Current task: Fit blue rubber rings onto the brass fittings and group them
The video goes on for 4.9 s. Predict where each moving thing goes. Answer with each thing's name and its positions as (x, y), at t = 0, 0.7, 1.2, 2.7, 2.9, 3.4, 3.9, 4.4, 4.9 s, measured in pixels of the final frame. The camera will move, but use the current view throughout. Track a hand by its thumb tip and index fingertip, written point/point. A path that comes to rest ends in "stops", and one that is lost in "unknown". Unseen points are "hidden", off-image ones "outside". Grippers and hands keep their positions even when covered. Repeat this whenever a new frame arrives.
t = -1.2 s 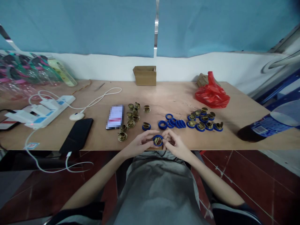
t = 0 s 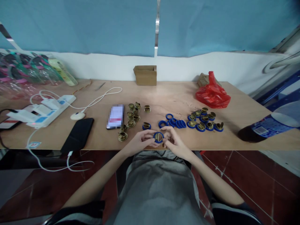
brass fitting with blue ring: (158, 137) (158, 139) (158, 142) (155, 137) (155, 137) (156, 141) (155, 140) (181, 128) (205, 134)
left hand: (158, 139)/(159, 135) (159, 146)/(160, 136) (157, 139)/(160, 138) (158, 144)/(158, 134) (157, 141)/(158, 134) (154, 135)/(160, 136) (154, 135)/(159, 134) (157, 137)/(160, 139) (156, 137)/(160, 140)
right hand: (162, 139)/(161, 131) (162, 139)/(160, 132) (162, 139)/(159, 137) (161, 141)/(160, 138) (160, 140)/(160, 136) (155, 147)/(159, 139) (156, 146)/(155, 145) (187, 131)/(182, 130) (207, 131)/(209, 134)

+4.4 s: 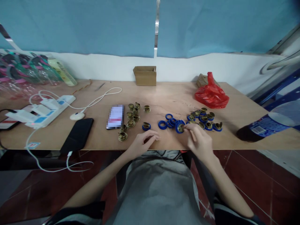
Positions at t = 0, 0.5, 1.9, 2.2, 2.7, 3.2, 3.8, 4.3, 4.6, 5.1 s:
brass fitting with blue ring: (180, 128) (204, 134) hidden (187, 114) stops
blue rubber ring: (183, 124) (183, 124) hidden (184, 124) (170, 130) (165, 135) (163, 149) (159, 147) (160, 145) (159, 143)
brass fitting: (122, 136) (122, 136) (122, 136) (122, 136) (122, 136) (122, 137) (155, 149) (159, 147) (160, 145) (159, 144)
left hand: (157, 137)/(160, 139) (156, 137)/(159, 140) (156, 138)/(160, 140) (156, 138)/(159, 140) (150, 134)/(154, 134) (125, 137)/(121, 136) (158, 153)/(156, 145) (162, 153)/(159, 142) (158, 147)/(158, 134) (156, 146)/(158, 135)
right hand: (186, 131)/(182, 129) (206, 131)/(208, 134) (183, 124)/(178, 119) (185, 127)/(181, 123) (169, 134)/(168, 127) (164, 139)/(164, 129) (163, 162)/(160, 142) (158, 155)/(156, 141) (161, 153)/(157, 137) (165, 143)/(166, 143)

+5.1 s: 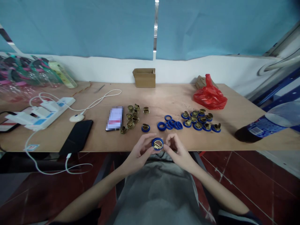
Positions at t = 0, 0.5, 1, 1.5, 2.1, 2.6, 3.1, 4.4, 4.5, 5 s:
blue rubber ring: (157, 144) (160, 145) (159, 145) (160, 147) (157, 146) (156, 144) (156, 145) (154, 147) (153, 148) (155, 150)
brass fitting: (158, 145) (161, 147) (159, 148) (160, 151) (156, 145) (156, 144) (156, 145) (154, 147) (154, 148) (155, 151)
left hand: (155, 147)/(157, 136) (158, 149)/(161, 141) (158, 149)/(159, 146) (156, 148)/(160, 149) (157, 150)/(159, 141) (156, 149)/(158, 138) (157, 150)/(159, 140) (158, 157)/(155, 142) (158, 157)/(156, 143) (159, 158)/(156, 145)
right hand: (164, 145)/(165, 144) (166, 144)/(165, 146) (162, 149)/(165, 154) (164, 147)/(164, 151) (161, 154)/(156, 148) (181, 119)/(178, 115) (177, 117)/(179, 115) (163, 144)/(162, 148) (161, 144)/(161, 148) (159, 150)/(160, 151)

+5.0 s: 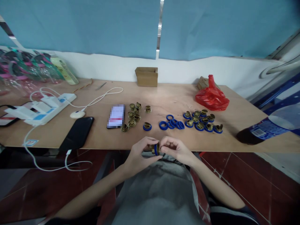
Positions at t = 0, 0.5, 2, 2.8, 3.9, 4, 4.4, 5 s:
blue rubber ring: (156, 149) (156, 149) (159, 149) (157, 146) (193, 133) (194, 133) (194, 130) (194, 130)
brass fitting: (157, 149) (157, 149) (156, 153) (155, 149) (194, 131) (195, 131) stops
left hand: (160, 157)/(158, 144) (158, 153)/(160, 141) (152, 154)/(158, 150) (157, 152)/(159, 141) (155, 145)/(158, 140) (155, 146)/(158, 141) (155, 145)/(158, 142) (158, 152)/(162, 146)
right hand: (161, 148)/(161, 150) (161, 153)/(160, 154) (159, 158)/(158, 161) (160, 148)/(163, 146) (197, 129)/(199, 132) (198, 129)/(200, 131) (196, 126)/(197, 127) (160, 147)/(166, 156)

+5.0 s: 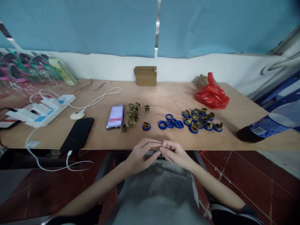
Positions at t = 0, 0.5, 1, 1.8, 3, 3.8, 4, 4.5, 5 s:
brass fitting: (124, 128) (124, 128) (124, 128) (124, 128) (133, 135) (141, 136) (141, 135) (141, 136) (147, 139)
left hand: (157, 152)/(162, 146) (159, 155)/(162, 154) (159, 153)/(162, 153) (158, 153)/(158, 157) (139, 136)/(136, 130) (147, 138)/(146, 133) (147, 138)/(146, 133) (147, 138)/(146, 133) (150, 143)/(150, 137)
right hand: (160, 147)/(165, 155) (158, 154)/(162, 160) (157, 153)/(161, 162) (155, 155)/(161, 166) (186, 110)/(191, 119) (187, 105)/(186, 103) (186, 106)/(186, 104) (187, 102)/(185, 101) (173, 125)/(174, 127)

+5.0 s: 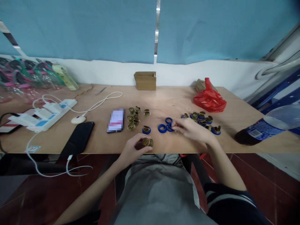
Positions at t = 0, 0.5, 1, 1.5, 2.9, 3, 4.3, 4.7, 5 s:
brass fitting: (147, 142) (148, 143) (150, 146) (151, 146) (156, 152) (157, 152) (159, 154) (157, 154) (157, 156)
left hand: (151, 146)/(150, 140) (150, 145)/(150, 142) (147, 141)/(154, 145) (148, 141)/(155, 145) (155, 146)/(151, 153) (156, 147)/(153, 154) (157, 149)/(155, 158) (156, 150)/(160, 153) (156, 150)/(158, 156)
right hand: (173, 128)/(174, 131) (162, 149)/(164, 148) (163, 145)/(164, 143) (158, 148)/(159, 148) (164, 145)/(164, 152) (162, 145)/(163, 152) (160, 154)/(163, 157) (159, 159)/(165, 163) (157, 164)/(161, 170)

